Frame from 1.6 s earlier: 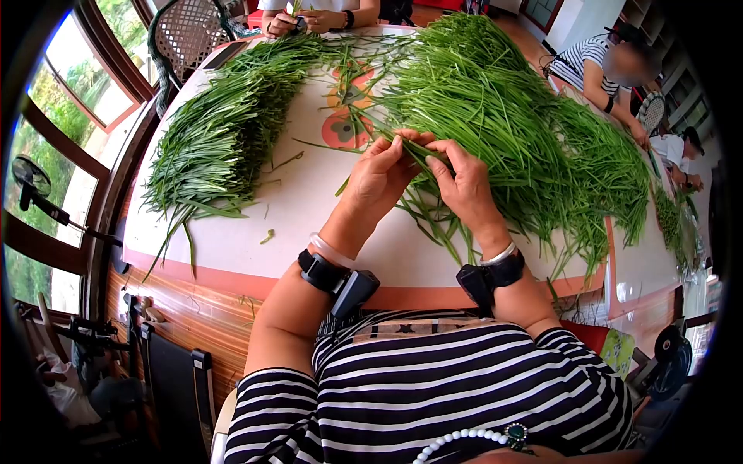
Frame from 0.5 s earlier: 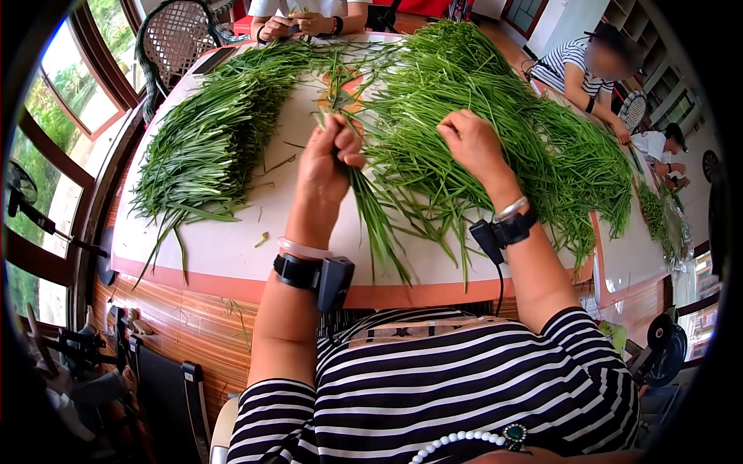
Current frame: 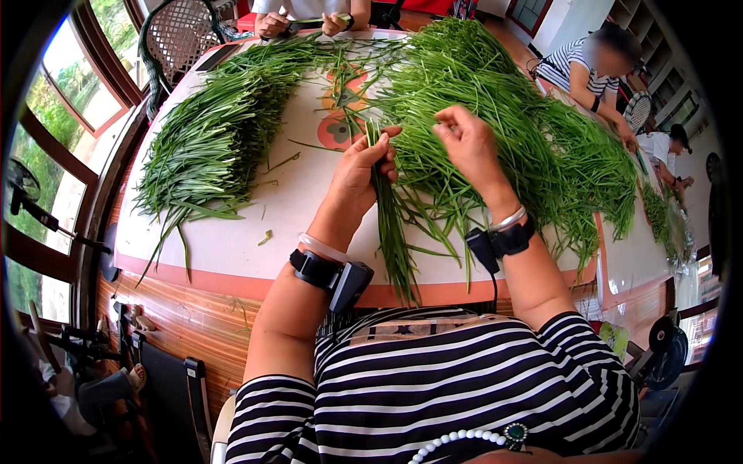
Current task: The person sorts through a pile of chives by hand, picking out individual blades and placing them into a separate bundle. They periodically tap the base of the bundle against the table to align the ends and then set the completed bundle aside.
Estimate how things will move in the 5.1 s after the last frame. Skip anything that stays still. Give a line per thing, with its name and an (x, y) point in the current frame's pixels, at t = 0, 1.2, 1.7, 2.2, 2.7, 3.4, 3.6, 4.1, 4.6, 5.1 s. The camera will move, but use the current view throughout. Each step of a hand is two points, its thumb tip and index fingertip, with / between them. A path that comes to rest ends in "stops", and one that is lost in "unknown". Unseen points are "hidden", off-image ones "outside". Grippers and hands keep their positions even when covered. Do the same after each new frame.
bundle of green chives: (387, 206) (384, 204) (381, 196) (372, 206) (384, 207) (383, 205) (373, 203) (358, 201) (384, 211) (356, 184)
left hand: (386, 134)/(397, 131) (390, 135)/(396, 129) (366, 121)/(378, 125) (373, 126)/(382, 138) (394, 138)/(403, 137) (386, 132)/(399, 142) (352, 120)/(369, 130) (338, 114)/(356, 135) (400, 145)/(405, 143) (316, 110)/(328, 115)
right hand: (437, 127)/(439, 120) (441, 123)/(446, 123) (427, 159)/(431, 157) (452, 142)/(459, 139) (439, 140)/(443, 138) (416, 151)/(414, 149) (450, 130)/(449, 135) (445, 161)/(450, 159) (437, 155)/(435, 146) (446, 148)/(446, 144)

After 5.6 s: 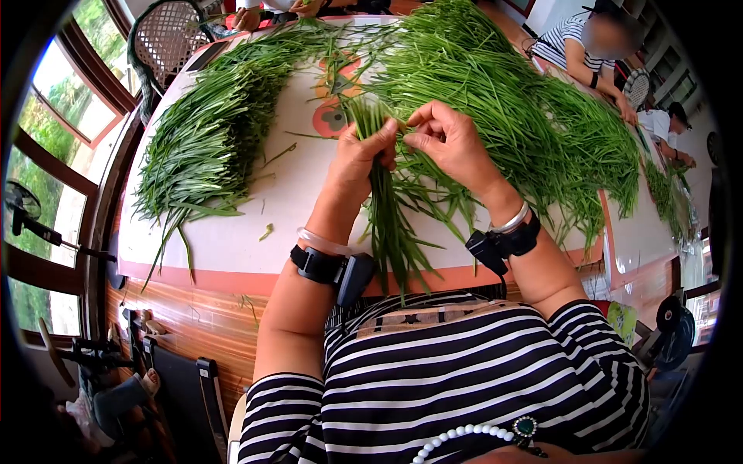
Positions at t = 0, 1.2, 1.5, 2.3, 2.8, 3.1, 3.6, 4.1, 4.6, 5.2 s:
bundle of green chives: (383, 193) (381, 190) (351, 167) (375, 190) (367, 189) (369, 190) (342, 160) (366, 188) (356, 177) (360, 186)
left hand: (390, 120)/(391, 125) (385, 119)/(390, 115) (299, 97)/(319, 99) (389, 122)/(382, 131) (357, 110)/(359, 122) (372, 116)/(373, 118) (290, 102)/(303, 100) (371, 115)/(378, 117) (327, 100)/(338, 104) (358, 111)/(367, 113)
right hand: (408, 137)/(412, 125) (407, 126)/(409, 123) (460, 96)/(459, 90) (412, 120)/(418, 120) (404, 130)/(408, 126) (406, 114)/(412, 111) (433, 123)/(433, 117) (431, 115)/(440, 115) (414, 132)/(420, 138) (421, 111)/(425, 109)

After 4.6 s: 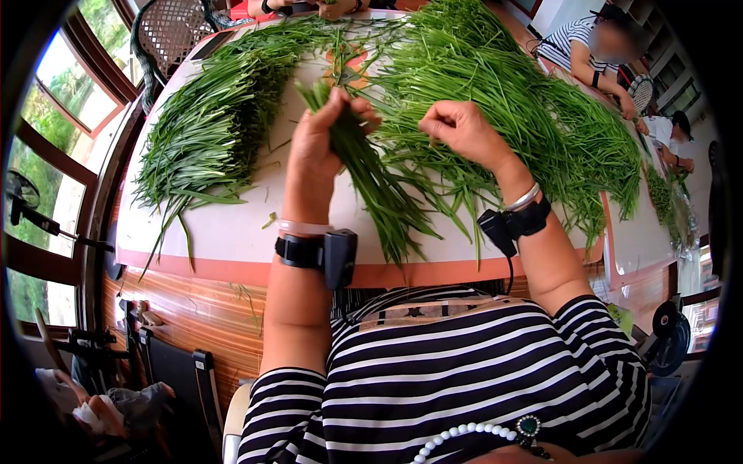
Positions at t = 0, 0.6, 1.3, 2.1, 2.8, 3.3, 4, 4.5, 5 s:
bundle of green chives: (363, 166) (367, 176) (345, 151) (356, 159) (373, 173) (334, 161) (372, 175) (387, 178) (347, 158)
left hand: (337, 88)/(348, 93) (368, 101)/(376, 103) (286, 86)/(300, 82) (322, 90)/(335, 91) (377, 102)/(384, 102) (277, 85)/(292, 90) (366, 98)/(369, 110) (393, 107)/(398, 106) (297, 87)/(311, 88)
right hand: (422, 124)/(428, 131) (430, 104)/(433, 102) (446, 109)/(447, 104) (426, 128)/(423, 117) (414, 114)/(418, 112) (467, 122)/(467, 118) (446, 82)/(450, 80) (414, 100)/(412, 85) (464, 129)/(461, 118)

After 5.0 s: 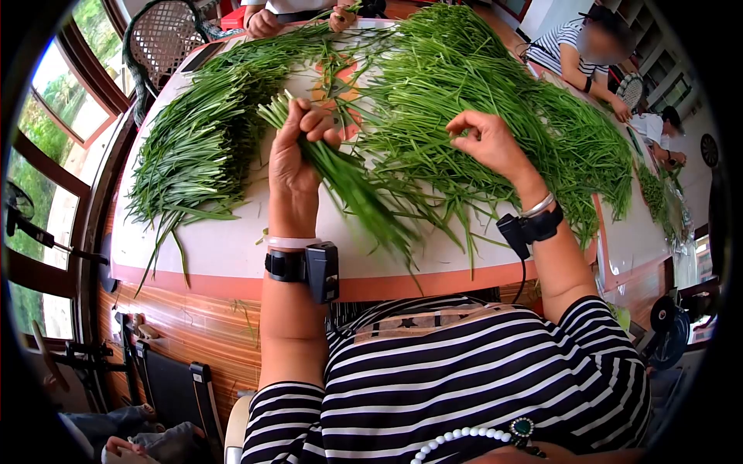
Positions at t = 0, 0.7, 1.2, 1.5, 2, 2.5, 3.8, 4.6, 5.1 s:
bundle of green chives: (339, 174) (371, 187) (396, 198) (390, 193) (391, 190) (368, 197) (380, 196) (357, 196) (377, 195)
left hand: (287, 103)/(301, 104) (369, 115)/(377, 116) (372, 124)/(379, 121) (352, 117)/(363, 114) (376, 127)/(379, 130) (350, 110)/(356, 125) (373, 119)/(373, 129) (336, 110)/(346, 124) (380, 126)/(387, 128)
right hand: (455, 139)/(451, 129) (434, 104)/(438, 98) (400, 138)/(410, 137) (453, 115)/(456, 124) (409, 153)/(401, 134) (442, 124)/(449, 122) (432, 132)/(440, 134) (415, 155)/(422, 150) (408, 158)/(417, 157)

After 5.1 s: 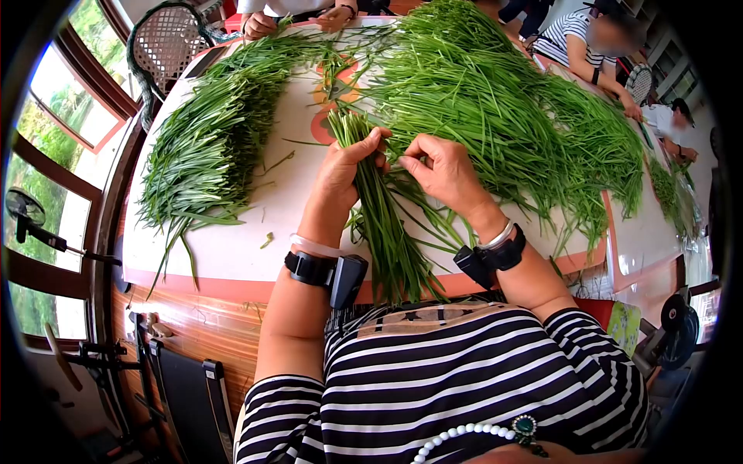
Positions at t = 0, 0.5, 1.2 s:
bundle of green chives: (375, 200) (359, 193) (368, 197)
left hand: (376, 131)/(384, 132) (328, 113)/(339, 124) (362, 123)/(370, 125)
right hand: (405, 161)/(415, 160) (440, 134)/(446, 132) (450, 114)/(454, 112)

